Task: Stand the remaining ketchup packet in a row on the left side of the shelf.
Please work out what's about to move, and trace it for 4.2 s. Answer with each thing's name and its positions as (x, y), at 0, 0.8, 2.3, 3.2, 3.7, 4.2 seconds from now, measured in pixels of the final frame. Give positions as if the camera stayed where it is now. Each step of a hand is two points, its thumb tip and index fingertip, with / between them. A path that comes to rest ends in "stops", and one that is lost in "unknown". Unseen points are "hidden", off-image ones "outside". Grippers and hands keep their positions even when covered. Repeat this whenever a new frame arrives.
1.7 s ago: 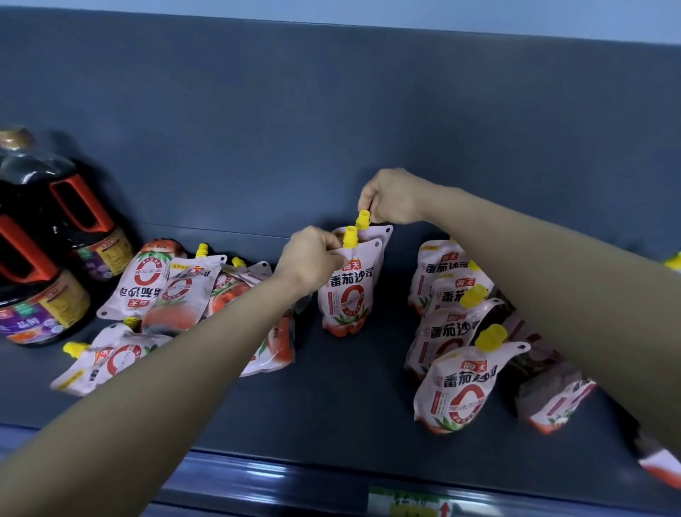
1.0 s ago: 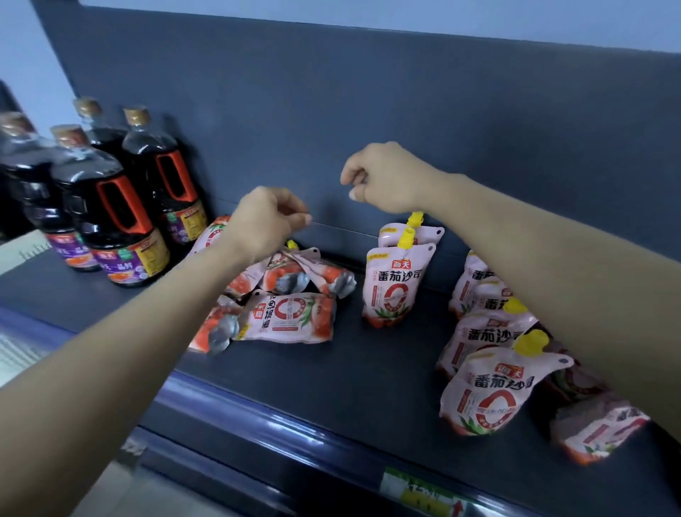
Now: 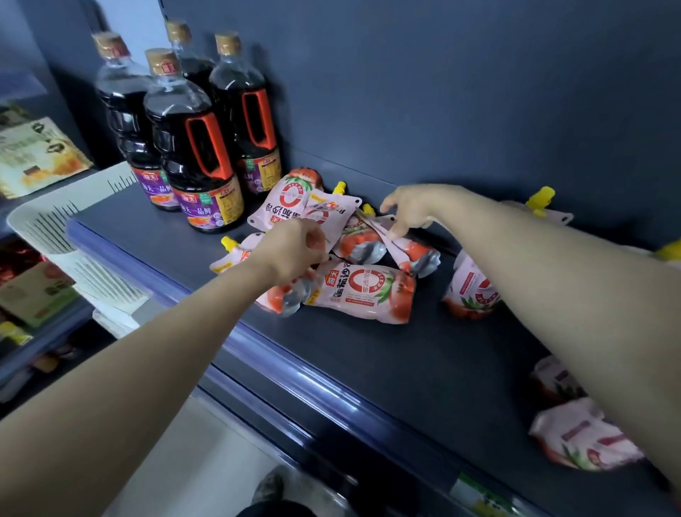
pink ketchup pouch: (406, 249) (401, 246) (362, 203) (469, 305) (489, 309) (514, 297)
pink ketchup pouch: (328, 219) (318, 225) (299, 207) (370, 298) (420, 350) (458, 359)
left hand: (321, 250)/(322, 243) (342, 225)/(323, 203) (311, 176)/(311, 166) (375, 238)/(382, 235) (422, 307)/(428, 303) (461, 320)/(457, 327)
right hand: (391, 240)/(384, 212) (375, 249)/(379, 248) (395, 170)/(376, 162) (512, 274)/(506, 252) (543, 271)/(538, 255) (572, 257)/(544, 242)

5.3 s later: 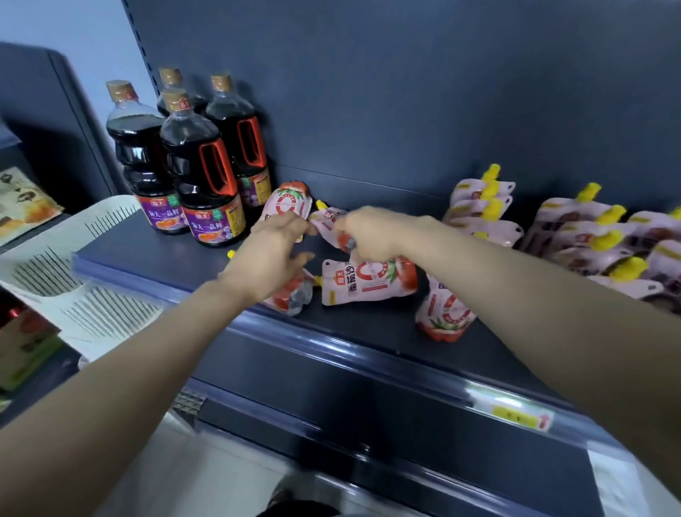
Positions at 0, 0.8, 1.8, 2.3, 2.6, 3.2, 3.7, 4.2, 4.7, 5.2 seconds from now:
pink ketchup pouch: (367, 279) (382, 264) (386, 226) (395, 228) (402, 204) (414, 184) (404, 175) stops
pink ketchup pouch: (332, 226) (332, 226) (345, 232) (350, 223) (340, 197) (378, 209) (385, 208) (378, 199) stops
left hand: (308, 255)/(311, 233) (316, 209)/(316, 203) (353, 215)/(321, 194) (344, 203)/(334, 201) (349, 183)/(343, 174) (389, 195)/(386, 192) (393, 194)/(397, 184) (373, 86)/(372, 45) (295, 82)/outside (223, 222)/(205, 189)
right hand: (356, 259)/(349, 241) (360, 249)/(351, 231) (394, 202)/(392, 192) (400, 195)/(403, 186) (414, 172)/(410, 169) (433, 156)/(431, 156) (437, 144)/(432, 141) (406, 85)/(415, 58) (341, 57)/(349, 28) (271, 167)/(264, 153)

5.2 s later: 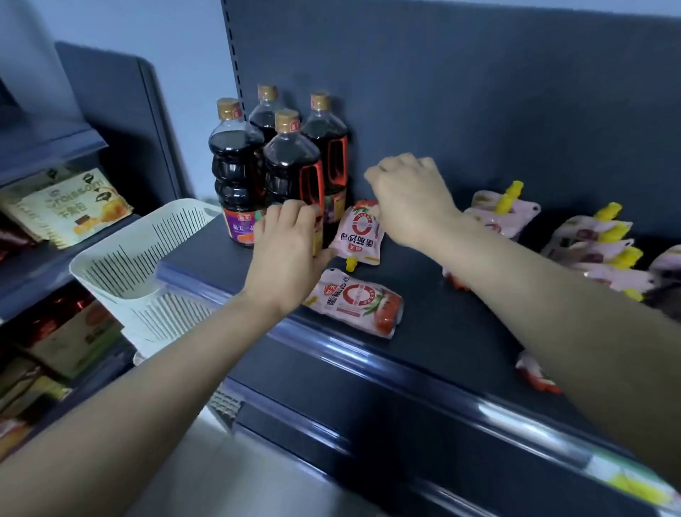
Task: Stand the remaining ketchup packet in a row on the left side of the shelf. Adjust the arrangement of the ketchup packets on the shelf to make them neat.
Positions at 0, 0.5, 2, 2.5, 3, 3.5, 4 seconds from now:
pink ketchup pouch: (360, 231) (357, 230) (370, 239) (421, 273) (493, 272) (515, 263) (537, 261)
pink ketchup pouch: (354, 303) (357, 301) (344, 275) (366, 290) (450, 301) (484, 313) (489, 311)
left hand: (330, 250)/(314, 214) (329, 294)/(298, 291) (334, 240)/(335, 241) (374, 253)/(379, 259) (450, 262)/(460, 265) (478, 276)/(474, 283) (549, 223)/(556, 200)
right hand: (384, 197)/(377, 181) (375, 258)/(346, 246) (360, 201)/(373, 200) (439, 231)/(446, 239) (507, 235)/(509, 238) (545, 225)/(519, 219) (606, 208)/(603, 184)

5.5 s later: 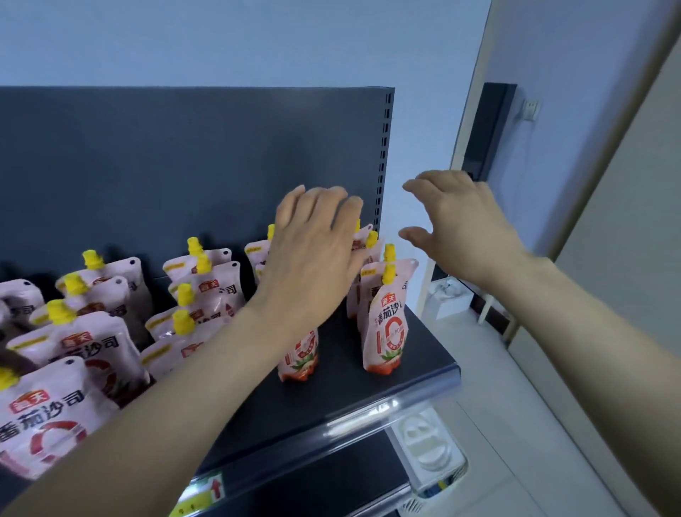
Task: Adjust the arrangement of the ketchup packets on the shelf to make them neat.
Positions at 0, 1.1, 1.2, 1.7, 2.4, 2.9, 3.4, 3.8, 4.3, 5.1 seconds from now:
pink ketchup pouch: (387, 325) (397, 333) (404, 340) (401, 339) (401, 340) (395, 339) (395, 342) (393, 342) (400, 340) (399, 340)
left hand: (360, 246)/(347, 207) (385, 311)/(373, 323) (391, 315)/(382, 320) (393, 314)/(392, 315) (402, 322)/(407, 310) (397, 314)/(397, 305) (398, 313)/(400, 303) (400, 305)/(396, 310) (411, 287)/(407, 294) (358, 261)/(355, 252)
right hand: (402, 227)/(406, 179) (396, 277)/(400, 280) (395, 277)/(397, 282) (387, 270)/(384, 273) (388, 273)/(382, 274) (389, 276)/(382, 277) (390, 280)/(386, 281) (385, 279)/(385, 279) (390, 266)/(386, 267) (374, 224)/(371, 213)

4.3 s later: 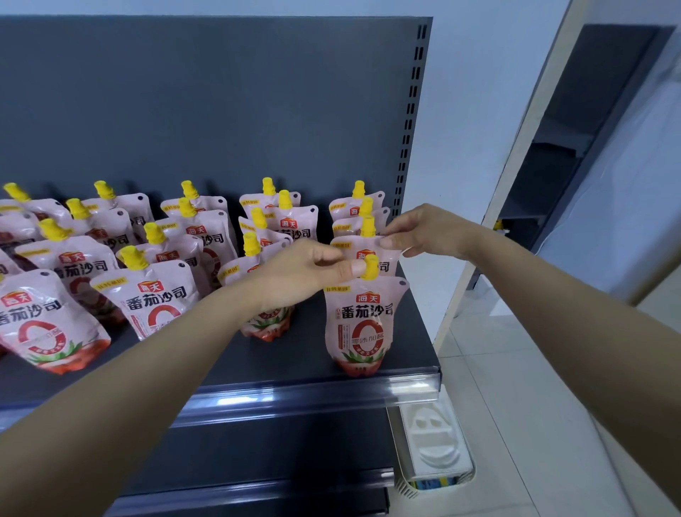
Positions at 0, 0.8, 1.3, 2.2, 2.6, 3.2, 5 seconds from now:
pink ketchup pouch: (365, 252) (364, 267) stops
pink ketchup pouch: (266, 237) (266, 237) (266, 237) (266, 237) (266, 237) (266, 237) (252, 267)
left hand: (366, 267)/(371, 275) (348, 230)/(349, 220) (347, 232)/(335, 234) (343, 225)/(334, 228) (342, 225)/(336, 227) (292, 188)/(284, 183) (218, 261)/(227, 261)
right hand: (378, 242)/(376, 242) (381, 192)/(385, 179) (363, 208)/(384, 206) (374, 195)/(368, 202) (379, 191)/(371, 193) (304, 184)/(298, 178) (266, 256)/(280, 246)

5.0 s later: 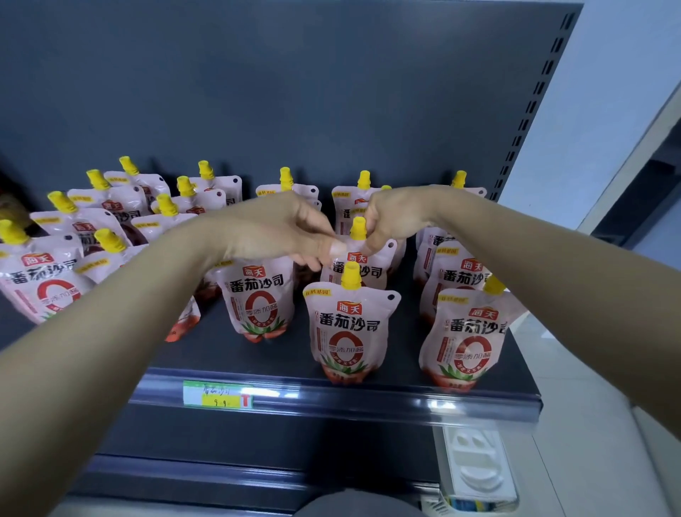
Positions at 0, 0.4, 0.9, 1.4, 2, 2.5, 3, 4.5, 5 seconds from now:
pink ketchup pouch: (392, 247) (382, 224) (379, 223) (371, 222) (366, 227) (368, 225) (369, 223) (339, 226) (339, 226)
pink ketchup pouch: (355, 203) (355, 203) (355, 203) (355, 203) (369, 198) (375, 193) stops
pink ketchup pouch: (259, 298) (259, 298) (259, 298) (259, 298) (259, 298) (259, 298) (259, 298) (263, 294) (250, 318)
pink ketchup pouch: hidden hidden hidden hidden hidden hidden hidden (246, 236) (228, 246)
left hand: (342, 256)/(345, 257) (337, 235)/(345, 221) (338, 247)/(333, 253) (350, 231)/(344, 240) (351, 222)/(340, 221) (351, 221)/(336, 218) (351, 218)/(340, 212) (236, 276)/(208, 278) (219, 289)/(225, 291)
right hand: (367, 253)/(387, 245) (397, 187)/(386, 192) (371, 204)/(367, 204) (350, 182)/(358, 192) (381, 203)/(387, 202) (380, 196)/(393, 193) (393, 165)/(389, 169) (264, 234)/(272, 229) (256, 233)/(266, 221)

